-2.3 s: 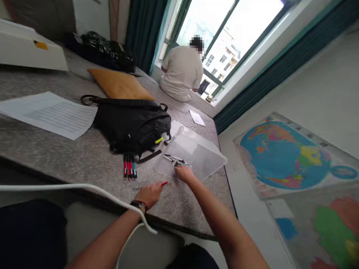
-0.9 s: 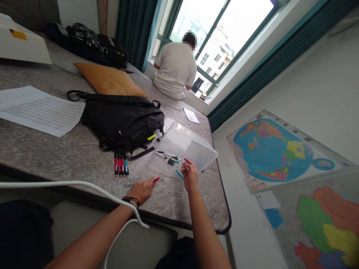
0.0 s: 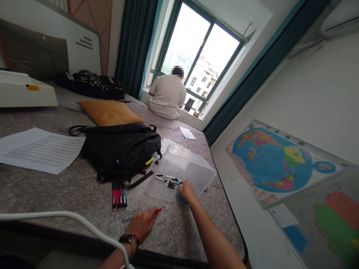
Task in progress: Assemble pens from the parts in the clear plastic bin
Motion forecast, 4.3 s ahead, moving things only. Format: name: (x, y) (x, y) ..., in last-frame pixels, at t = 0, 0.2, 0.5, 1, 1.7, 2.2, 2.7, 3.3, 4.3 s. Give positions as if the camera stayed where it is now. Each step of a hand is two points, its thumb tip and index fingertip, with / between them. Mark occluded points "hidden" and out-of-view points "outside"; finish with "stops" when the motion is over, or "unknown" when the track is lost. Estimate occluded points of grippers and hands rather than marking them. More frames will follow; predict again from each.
red pen barrel: (158, 211) (158, 212) (158, 210) (157, 210) (154, 222) stops
black pen grip section: hidden (186, 190) (186, 190) (186, 190) (186, 190) (185, 188) (184, 186) (176, 217) (164, 219)
left hand: (156, 214)/(157, 213) (156, 214)/(158, 210) (156, 214)/(158, 209) (157, 214)/(156, 212) (154, 225)/(152, 224) (154, 226)/(154, 224) (156, 226)/(154, 227) stops
right hand: (180, 187)/(179, 183) (172, 189)/(170, 183) (174, 205)/(177, 195) (171, 205)/(171, 194) (170, 203)/(168, 194) (186, 192)/(185, 189) (186, 191)/(185, 187) (185, 221)/(183, 215) (170, 222)/(164, 217)

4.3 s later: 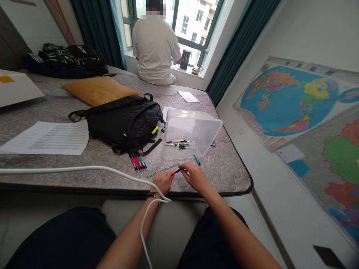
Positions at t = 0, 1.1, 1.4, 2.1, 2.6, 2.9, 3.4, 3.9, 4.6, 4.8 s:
black pen grip section: (178, 170) (195, 149) hidden hidden hidden hidden hidden hidden hidden hidden
right hand: (183, 171)/(177, 168) (195, 144)/(193, 144) unknown

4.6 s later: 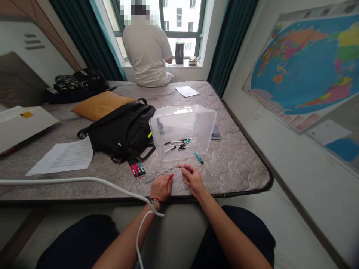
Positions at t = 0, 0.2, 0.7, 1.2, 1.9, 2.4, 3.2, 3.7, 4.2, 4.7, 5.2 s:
black pen grip section: hidden hidden hidden hidden hidden (186, 173) (182, 168) (178, 171) (177, 169) (181, 168) (178, 169)
right hand: (182, 170)/(181, 167) (182, 170)/(179, 168) (183, 170)/(181, 168) (181, 170)/(180, 169) (179, 172)/(178, 170) (187, 170)/(183, 162) (185, 166)/(187, 165) (175, 172)/(174, 168) (173, 172)/(172, 169) (176, 169)/(178, 169) (181, 167)/(177, 165)

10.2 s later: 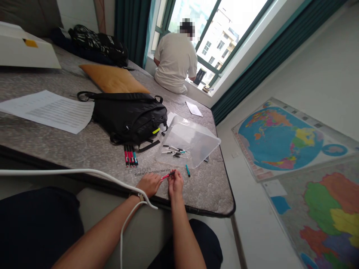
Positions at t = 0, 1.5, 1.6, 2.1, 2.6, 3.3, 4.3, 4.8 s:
red pen barrel: (165, 178) (166, 178) (168, 177) (168, 179) (168, 177) (163, 177) (159, 181) (159, 183)
black pen grip section: (171, 174) (174, 175) (176, 175) (176, 176) (176, 174) (167, 173) (164, 176) (164, 178)
right hand: (176, 171)/(176, 171) (179, 173)/(179, 172) (180, 173)/(180, 172) (182, 173)/(181, 173) (180, 171)/(180, 171) (168, 170)/(171, 169) (180, 153)/(177, 156) (175, 152)/(173, 152)

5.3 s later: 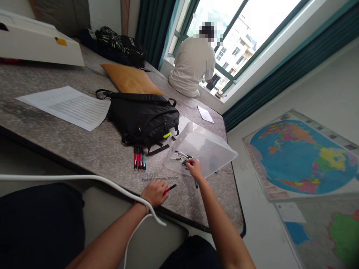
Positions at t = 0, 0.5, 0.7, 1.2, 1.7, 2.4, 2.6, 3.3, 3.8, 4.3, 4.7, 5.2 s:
black pen grip section: (172, 187) (173, 186) (173, 186) (174, 187) (174, 187) (173, 187) (173, 187) (173, 187) (173, 187) (173, 186) (173, 185) (173, 179)
left hand: (167, 192)/(166, 191) (167, 193)/(166, 190) (167, 193)/(167, 190) (167, 194)/(166, 191) (167, 193)/(166, 190) (167, 193)/(167, 190) (167, 193)/(166, 190) (167, 192)/(166, 190) (167, 192)/(167, 190) (167, 192)/(167, 190) (168, 191)/(166, 190) (169, 193)/(171, 182)
right hand: (187, 163)/(185, 162) (184, 181)/(183, 178) (184, 184)/(182, 181) (181, 185)/(178, 186) (178, 184)/(179, 188) (178, 186)/(177, 184) (178, 183)/(177, 181) (180, 185)/(178, 183) (179, 183)/(177, 182) (179, 182)/(179, 184) (179, 182)/(178, 182) (177, 174)/(175, 176)

